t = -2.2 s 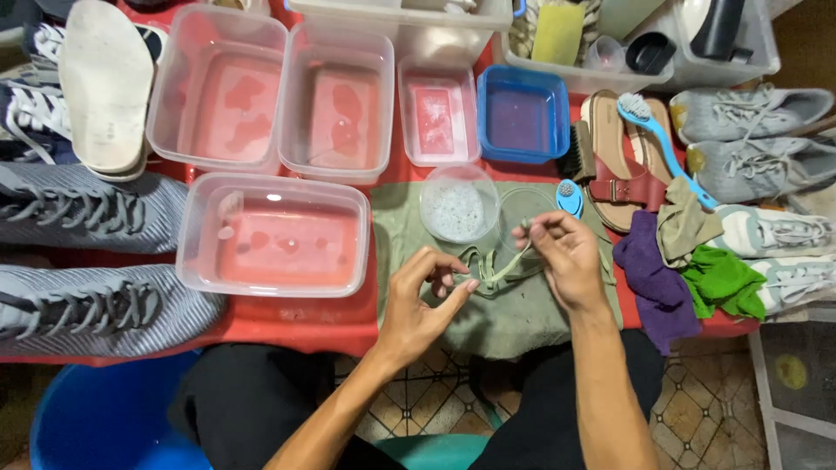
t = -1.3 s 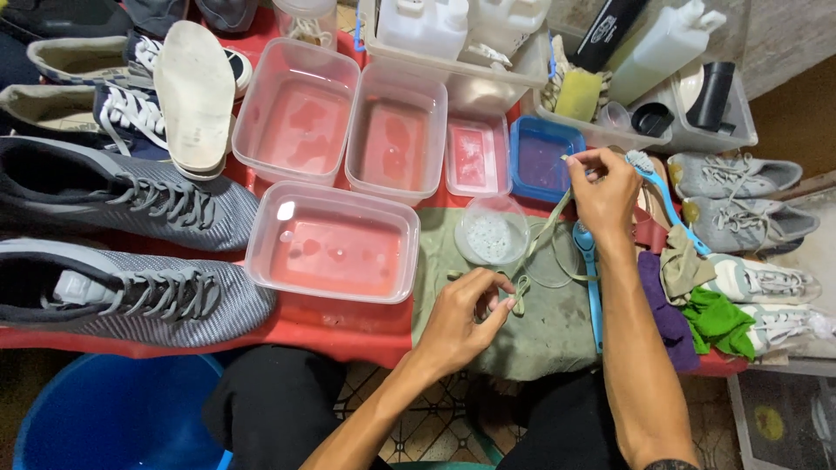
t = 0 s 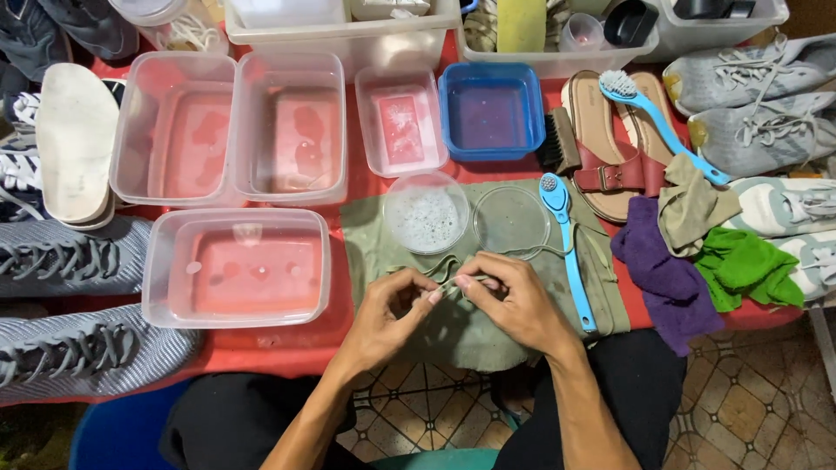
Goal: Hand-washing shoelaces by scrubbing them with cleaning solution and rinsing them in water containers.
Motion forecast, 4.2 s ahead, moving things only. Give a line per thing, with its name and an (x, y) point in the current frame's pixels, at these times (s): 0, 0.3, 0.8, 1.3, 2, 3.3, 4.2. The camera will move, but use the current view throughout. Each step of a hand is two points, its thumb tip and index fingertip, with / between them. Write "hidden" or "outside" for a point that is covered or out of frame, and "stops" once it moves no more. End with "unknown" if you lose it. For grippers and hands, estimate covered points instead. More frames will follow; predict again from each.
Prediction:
left hand: (436, 292)/(439, 294) (445, 290)/(451, 308) (438, 291)/(441, 309) stops
right hand: (457, 279)/(455, 289) (456, 280)/(451, 287) (449, 283)/(447, 291) (448, 286)/(437, 292) (444, 289)/(434, 292) (441, 287)/(428, 284) (442, 297)/(432, 303)

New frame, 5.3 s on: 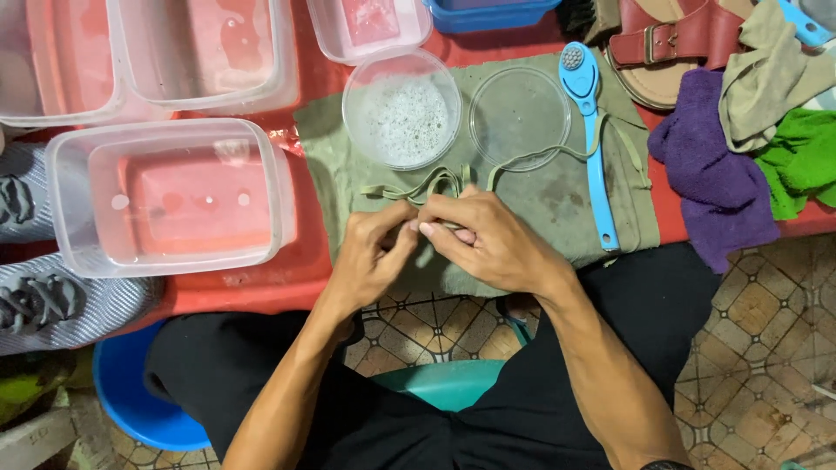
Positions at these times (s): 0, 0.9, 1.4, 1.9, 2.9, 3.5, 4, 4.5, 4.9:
right hand: (430, 226)/(415, 235) (434, 209)/(435, 233) (440, 202)/(450, 221) (429, 209)/(434, 220) (424, 228)/(434, 247) (433, 222)/(427, 234) (422, 230)/(428, 254) (430, 221)/(433, 238) (427, 231)/(436, 250)

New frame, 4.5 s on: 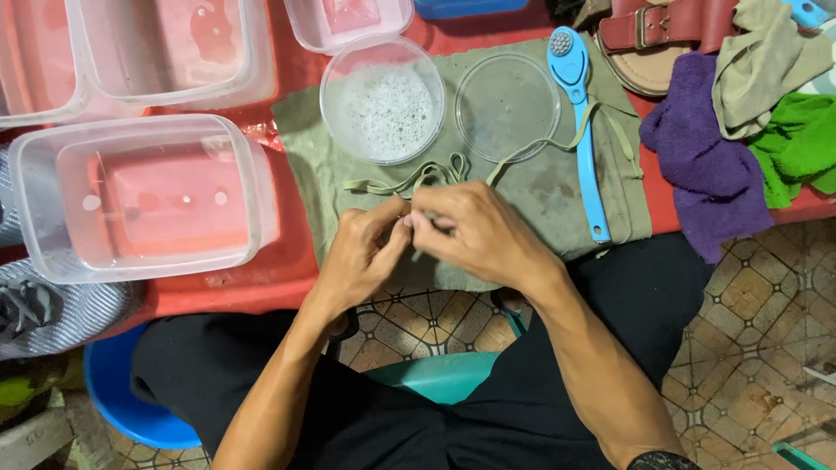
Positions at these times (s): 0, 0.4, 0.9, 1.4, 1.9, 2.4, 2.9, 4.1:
olive green shoelace: (426, 180) (424, 180) (421, 191) (422, 194) (422, 183) (423, 179) (421, 183) (399, 223)
left hand: (411, 221)/(418, 236) (411, 222)/(420, 235) (410, 217)/(421, 232) (407, 215)/(420, 228) (409, 214)/(419, 230) (409, 215)/(418, 233) (409, 221)/(418, 236) (395, 234)/(398, 223)
right hand: (416, 219)/(420, 235) (413, 229)/(423, 248) (423, 206)/(434, 226) (426, 200)/(445, 218) (420, 203)/(424, 227) (422, 206)/(418, 224) (421, 216)/(401, 228) (404, 210)/(405, 214)

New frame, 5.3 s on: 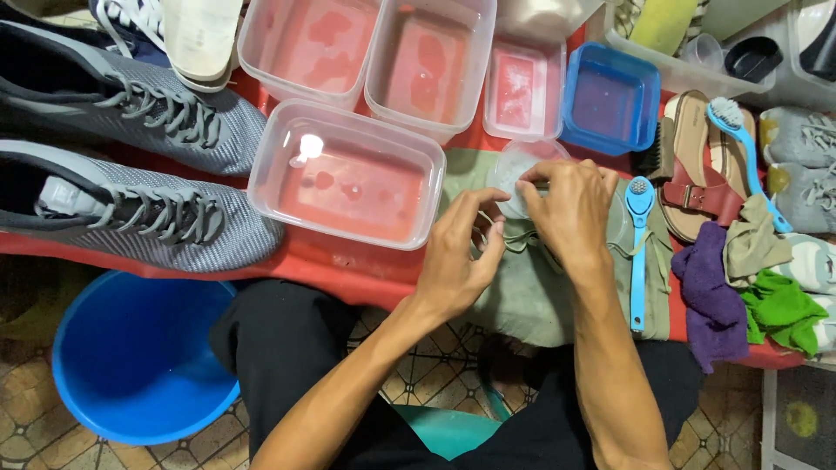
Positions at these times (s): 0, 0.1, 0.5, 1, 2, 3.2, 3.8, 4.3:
olive green shoelace: (520, 239) (524, 240) (538, 242) (552, 254) (549, 243) (537, 243) (532, 244) (531, 249)
left hand: (496, 221)/(506, 194) (495, 221)/(505, 194) (515, 226)/(513, 215) (550, 264)/(550, 252) (540, 260)/(535, 280) (529, 256)/(528, 273) (523, 250)/(521, 268) (518, 253)/(520, 268)
right hand: (526, 187)/(525, 186) (529, 183)/(529, 181) (562, 188)/(561, 179) (559, 248)/(554, 247) (550, 256)/(545, 272) (533, 253)/(534, 265) (533, 243)/(533, 258) (534, 244)/(534, 260)

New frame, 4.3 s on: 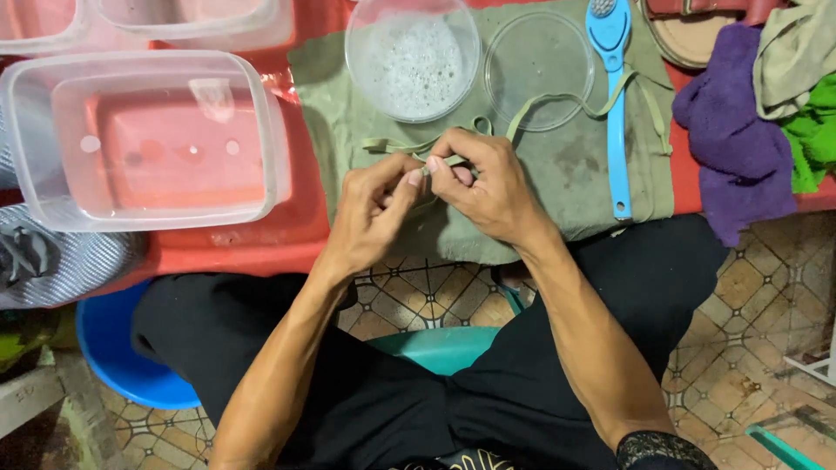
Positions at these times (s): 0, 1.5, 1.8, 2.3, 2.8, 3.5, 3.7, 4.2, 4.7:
olive green shoelace: (431, 162) (434, 152) (436, 142) (440, 142) (432, 148) (431, 145) (430, 146) (435, 163) (448, 158)
left hand: (414, 173)/(425, 191) (423, 172)/(431, 188) (417, 169)/(427, 182) (418, 170)/(426, 184) (425, 175)/(433, 191) (426, 171)/(438, 184) (429, 170)/(439, 186) (403, 165)/(427, 180) (416, 170)/(433, 170)
right hand: (427, 156)/(439, 175) (430, 161)/(436, 172) (429, 167)/(423, 182) (426, 168)/(429, 181) (424, 163)/(433, 176) (427, 162)/(432, 175) (434, 152)/(439, 171) (457, 149)/(462, 172) (468, 142)/(475, 170)

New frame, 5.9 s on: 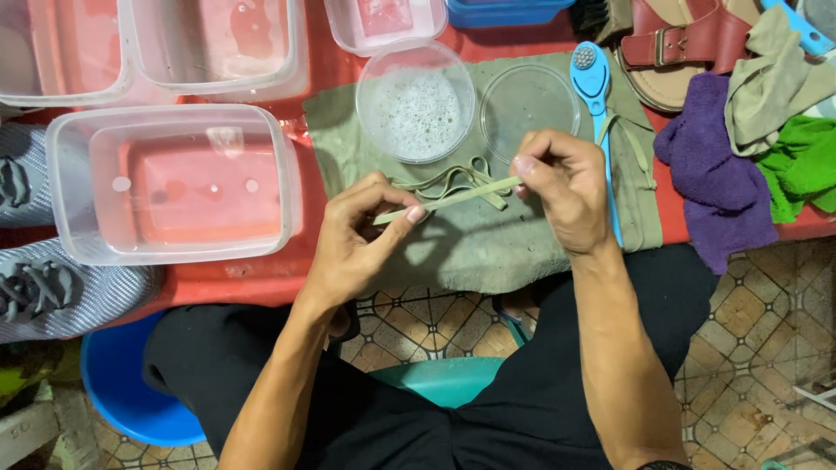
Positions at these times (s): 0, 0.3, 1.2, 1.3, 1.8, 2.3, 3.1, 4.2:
olive green shoelace: (457, 195) (446, 197) (431, 187) (436, 188) (445, 185) (442, 184) (436, 187) (445, 181)
left hand: (419, 213)/(426, 203) (419, 210)/(430, 206) (414, 221)/(421, 226) (416, 218)/(425, 223) (419, 233)/(423, 235) (420, 229)/(422, 233) (422, 221)/(422, 233) (429, 209)/(429, 229)
right hand: (516, 159)/(523, 184) (467, 189)/(464, 181) (449, 201)/(453, 206) (454, 197)/(459, 206) (468, 189)/(471, 195) (461, 196)/(466, 204) (443, 208)/(450, 216) (442, 202)/(449, 222)

